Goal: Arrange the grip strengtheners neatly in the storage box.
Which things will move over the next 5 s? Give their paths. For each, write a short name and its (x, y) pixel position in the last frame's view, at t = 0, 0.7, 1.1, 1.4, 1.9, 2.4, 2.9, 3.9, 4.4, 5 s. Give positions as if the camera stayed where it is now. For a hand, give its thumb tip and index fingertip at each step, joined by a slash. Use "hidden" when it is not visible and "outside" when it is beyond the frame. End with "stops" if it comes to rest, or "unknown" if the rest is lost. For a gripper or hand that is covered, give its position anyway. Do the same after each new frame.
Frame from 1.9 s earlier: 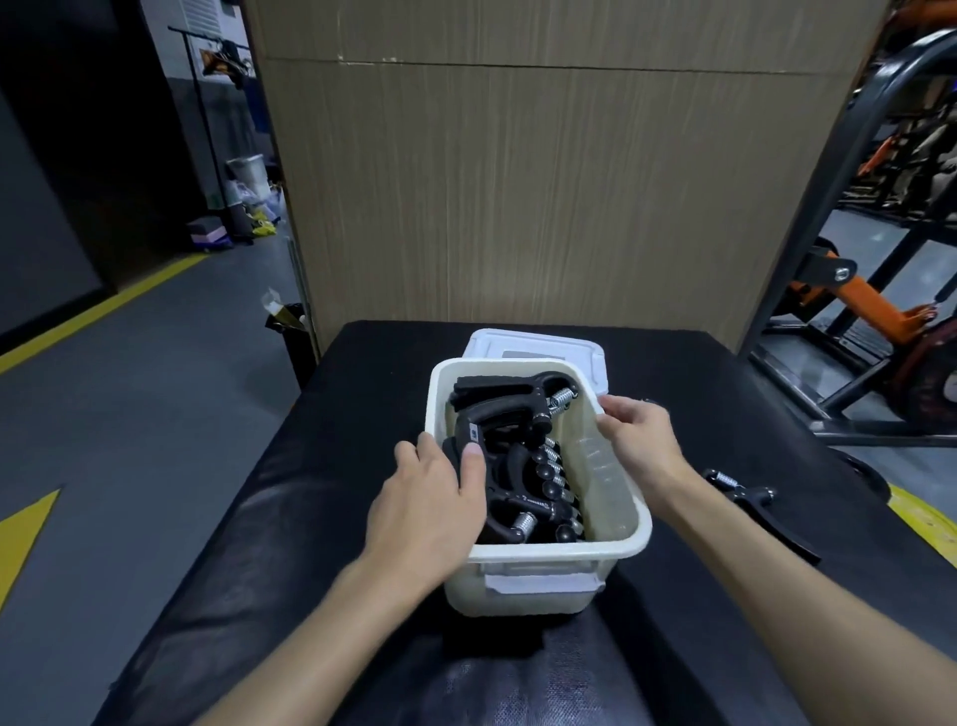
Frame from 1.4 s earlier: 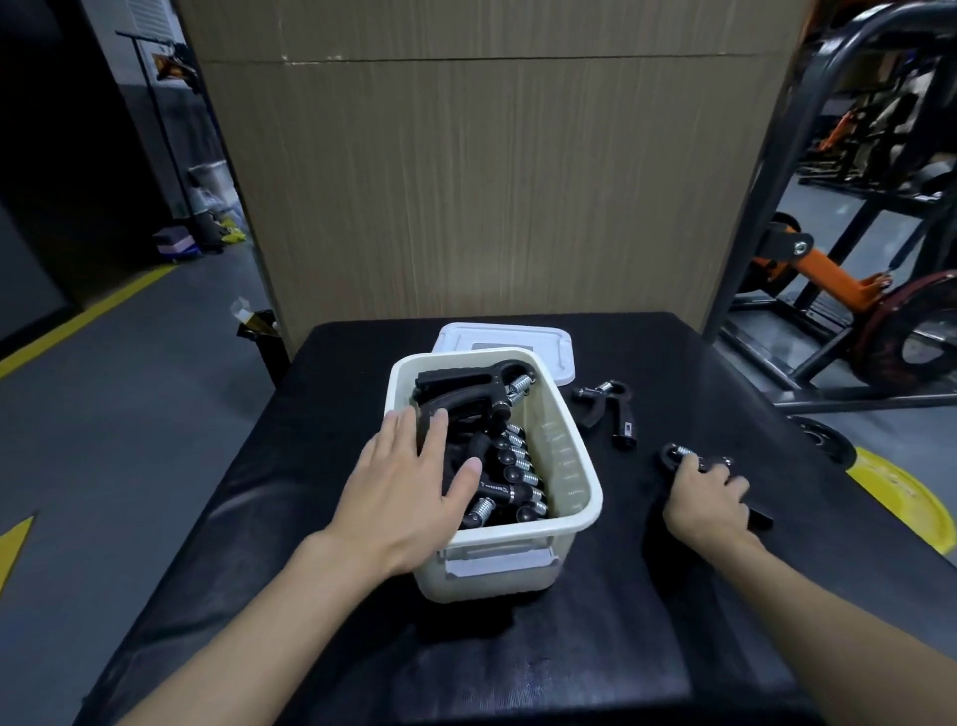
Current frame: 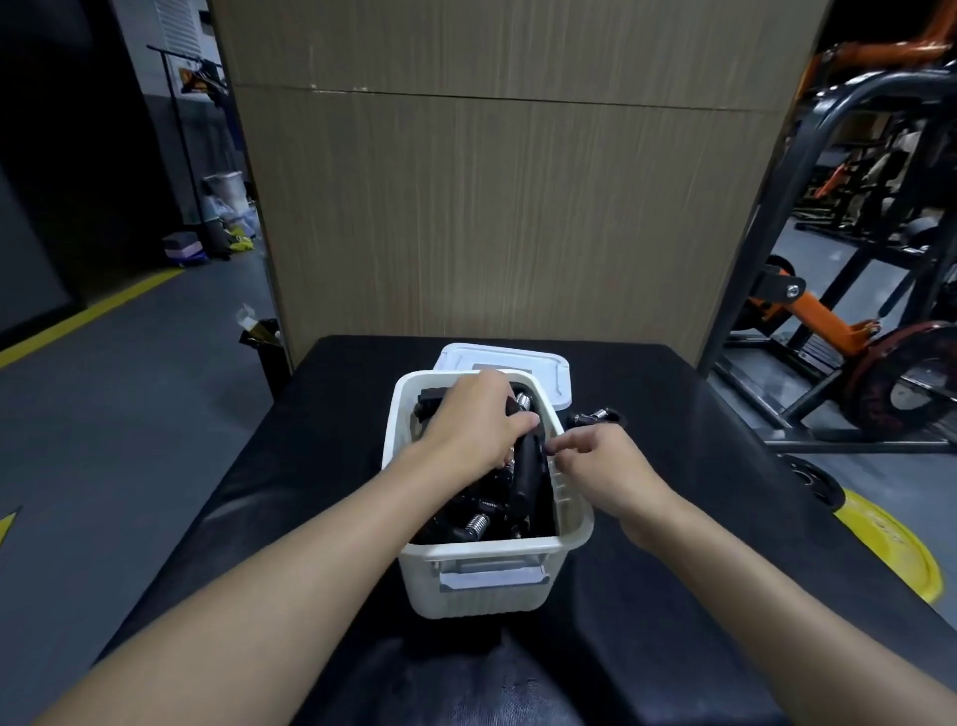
black grip strengthener: (528, 457) (550, 471) (548, 477) (548, 477) (548, 477) (548, 477) (557, 496) (540, 445) (549, 476) (551, 468)
black grip strengthener: (597, 421) (597, 421) (600, 429) (600, 431) (613, 369) (514, 399) (427, 417) (420, 427) (473, 425) (530, 458)
left hand: (532, 413)/(508, 428) (542, 476)/(540, 409) (515, 447)/(547, 423) (487, 412)/(526, 404) (580, 386)/(584, 341) (523, 373)/(514, 372) (416, 369)/(413, 380) (405, 384)/(408, 400) (468, 370)/(468, 385) (533, 423)/(516, 407)
right hand: (558, 452)/(537, 454) (592, 449)/(579, 447) (592, 475)/(602, 467) (609, 445)/(611, 452) (661, 325)/(653, 328) (550, 332)/(542, 323) (493, 463)/(487, 465) (477, 421)/(499, 466) (535, 427)/(544, 444) (555, 501)/(556, 490)

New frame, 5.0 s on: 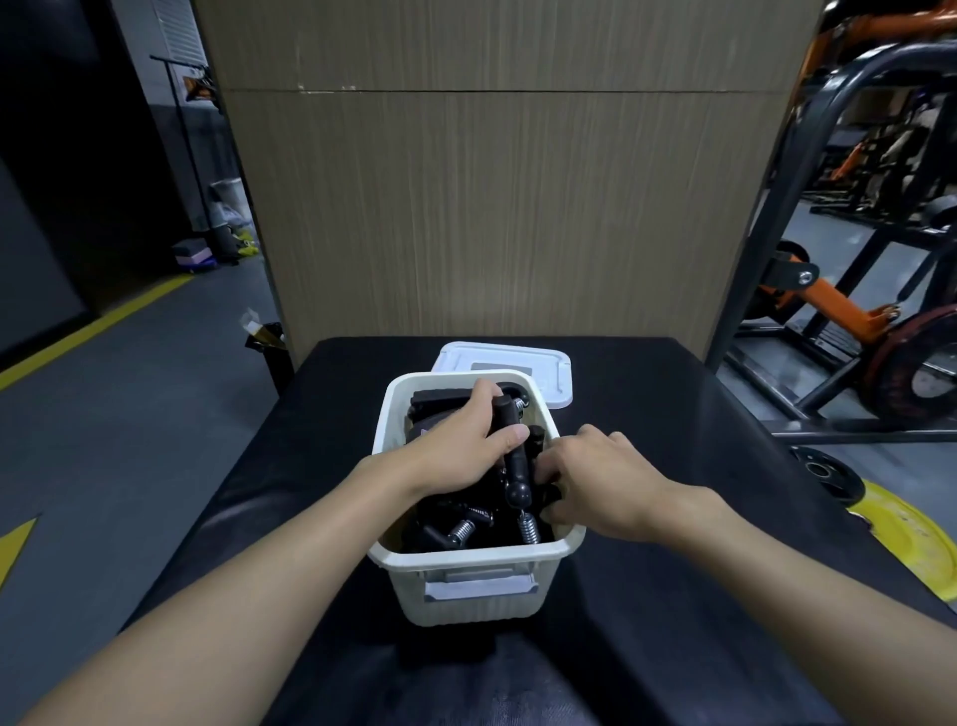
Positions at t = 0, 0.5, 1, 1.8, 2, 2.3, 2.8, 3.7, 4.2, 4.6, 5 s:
black grip strengthener: (543, 472) (542, 475) (524, 458) (527, 448) (526, 449) (525, 471) (541, 477) (546, 482) (550, 487) (541, 476) (549, 481)
black grip strengthener: (516, 463) (499, 436) (461, 402) (462, 432) (475, 443) (487, 454) (518, 466) (528, 479) (512, 403) (500, 451) (519, 480)
left hand: (523, 426)/(506, 409) (500, 394)/(490, 380) (442, 355)/(437, 347) (459, 388)/(458, 366) (472, 400)/(472, 375) (490, 405)/(489, 388) (523, 425)/(516, 409) (527, 470)/(523, 448) (489, 375)/(500, 353) (522, 371)/(478, 376) (535, 410)/(498, 418)
right hand: (547, 506)/(547, 494) (574, 448)/(545, 457) (534, 472)/(524, 477) (521, 485)/(508, 486) (516, 503)/(514, 498) (525, 480)/(517, 469) (551, 496)/(551, 496) (550, 504)/(542, 485) (545, 500)/(537, 481) (543, 499)/(533, 472) (558, 496)/(537, 479)

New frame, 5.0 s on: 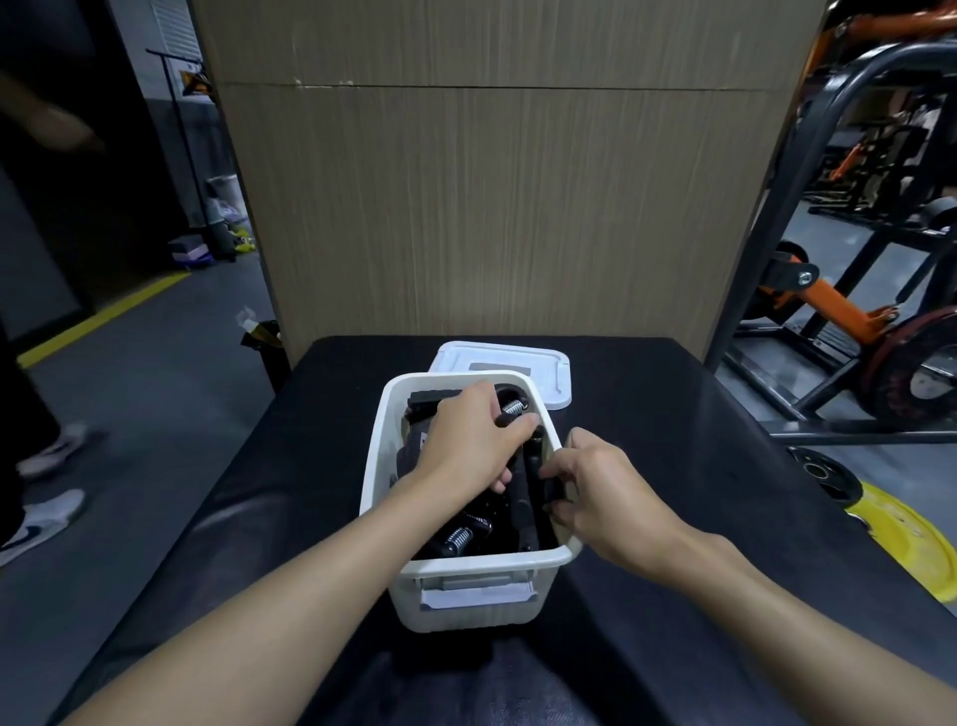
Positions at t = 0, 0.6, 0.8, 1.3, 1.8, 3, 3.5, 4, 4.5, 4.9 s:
black grip strengthener: (547, 485) (550, 484) (544, 476) (546, 484) (545, 486) (536, 454) (544, 457) (546, 468) (542, 470) (541, 482)
black grip strengthener: (517, 484) (527, 484) (525, 486) (526, 484) (528, 492) (518, 466) (523, 461) (528, 471) (520, 462) (518, 464)
left hand: (533, 412)/(496, 420) (558, 452)/(526, 462) (547, 470)/(526, 464) (541, 478)/(522, 461) (541, 499)/(525, 479) (516, 480)/(513, 485) (515, 472)/(524, 469) (513, 458)/(525, 444) (482, 473)/(506, 480) (507, 495)/(495, 492)
right hand: (557, 500)/(536, 482) (549, 469)/(541, 471) (548, 468)/(530, 456) (552, 496)/(528, 470) (547, 509)/(533, 476) (550, 449)/(550, 444) (545, 459)/(551, 458) (547, 475)/(542, 474) (534, 476)/(512, 427) (524, 464)/(524, 456)

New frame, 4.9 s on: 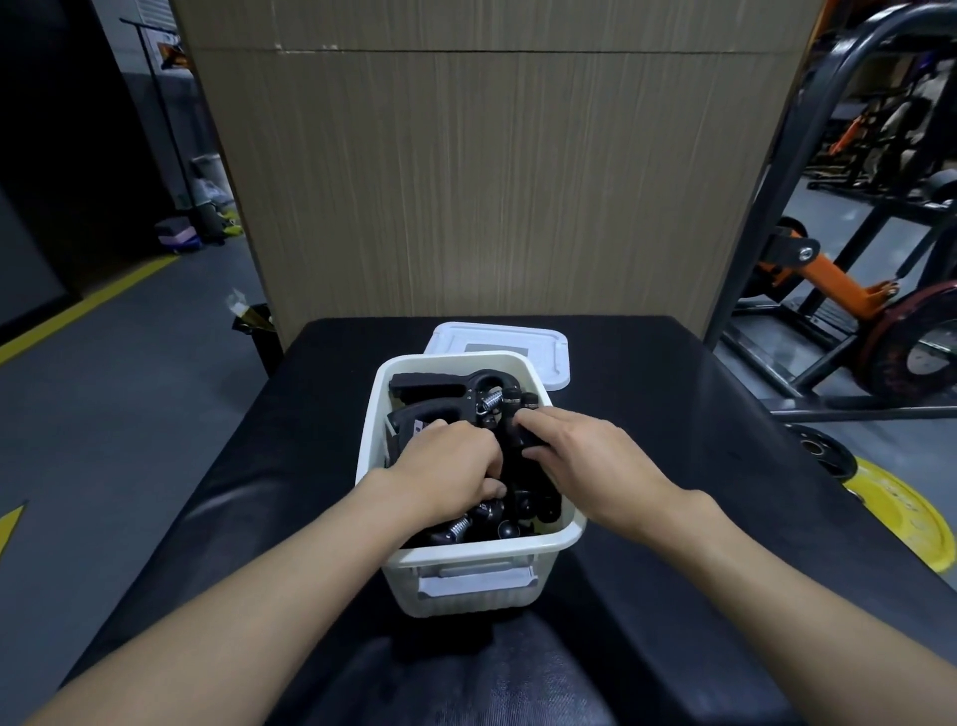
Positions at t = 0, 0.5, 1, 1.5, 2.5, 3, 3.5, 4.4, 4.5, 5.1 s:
left hand: (507, 478)/(494, 475) (506, 489)/(493, 478) (511, 494)/(496, 478) (502, 487)/(497, 488) (504, 495)/(498, 480) (498, 497)/(497, 488) (498, 499)/(493, 493) (422, 433)/(421, 401) stops
right hand: (524, 447)/(523, 438) (526, 445)/(522, 440) (531, 439)/(528, 438) (524, 446)/(522, 444) (523, 445)/(509, 429) (525, 454)/(525, 449) (529, 456)/(528, 455) (528, 433)/(506, 419) (531, 436)/(510, 435) (527, 453)/(516, 444)

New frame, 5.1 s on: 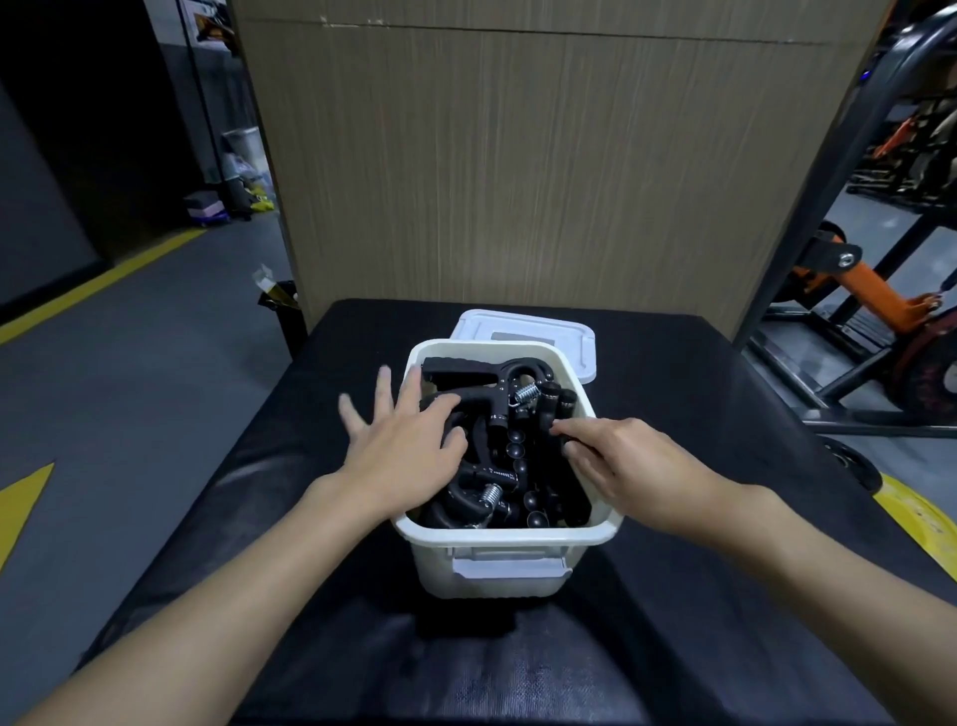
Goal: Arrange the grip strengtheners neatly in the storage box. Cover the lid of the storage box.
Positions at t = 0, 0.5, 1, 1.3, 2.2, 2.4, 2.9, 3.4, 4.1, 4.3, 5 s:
pale blue box lid: (526, 334) (526, 334) (526, 334) (526, 334) (526, 334) (532, 333) (557, 339) (641, 331) (503, 433) (502, 432) (508, 420)
left hand: (458, 424)/(458, 391) (535, 504)/(537, 465) (459, 398)/(471, 388) (456, 400)/(464, 394) (458, 410)/(451, 381) (456, 405)/(447, 379) (455, 399)/(453, 393) (450, 365)/(467, 386) (412, 399)/(423, 361) (403, 404)/(417, 400) (493, 356)/(475, 348)
right hand: (561, 445)/(549, 436) (555, 435)/(553, 432) (561, 425)/(539, 396) (601, 395)/(588, 410) (558, 399)/(562, 373) (563, 398)/(566, 391) (568, 390)/(574, 387) (574, 364)/(608, 406) (584, 429)/(574, 420) (582, 416)/(569, 419) (591, 414)/(571, 414)

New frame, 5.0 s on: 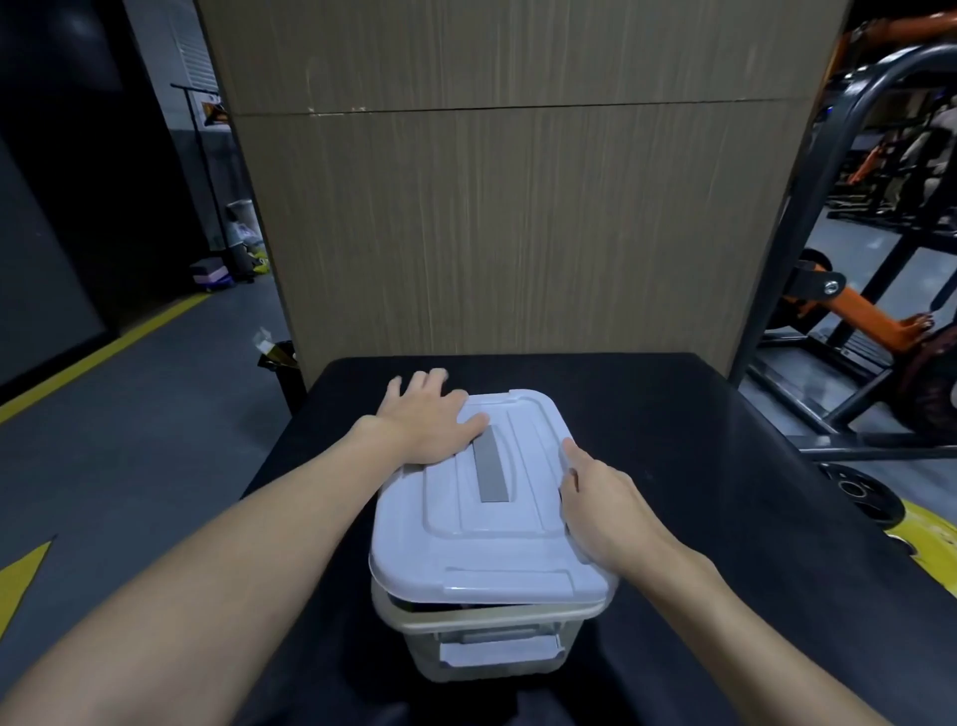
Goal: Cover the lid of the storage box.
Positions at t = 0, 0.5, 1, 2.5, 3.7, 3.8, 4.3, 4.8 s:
white plastic storage box: (490, 629) (485, 643) (491, 642) (455, 618) stops
pale blue box lid: (487, 491) (485, 501) (481, 506) (465, 539) (424, 522) (425, 519) (421, 523) (427, 531)
left hand: (479, 415)/(463, 406) (483, 409)/(476, 404) (438, 409)/(416, 419) (579, 528)/(572, 463) (359, 428)/(391, 410) (357, 427)/(349, 393) (369, 434)/(346, 470) (361, 438)/(347, 457)
right hand: (579, 472)/(560, 472) (567, 536)/(577, 564) (592, 498)/(592, 523) (596, 507)/(609, 514) (432, 484)/(455, 457) (432, 483)/(454, 457) (408, 477)/(420, 441) (458, 466)/(465, 438)

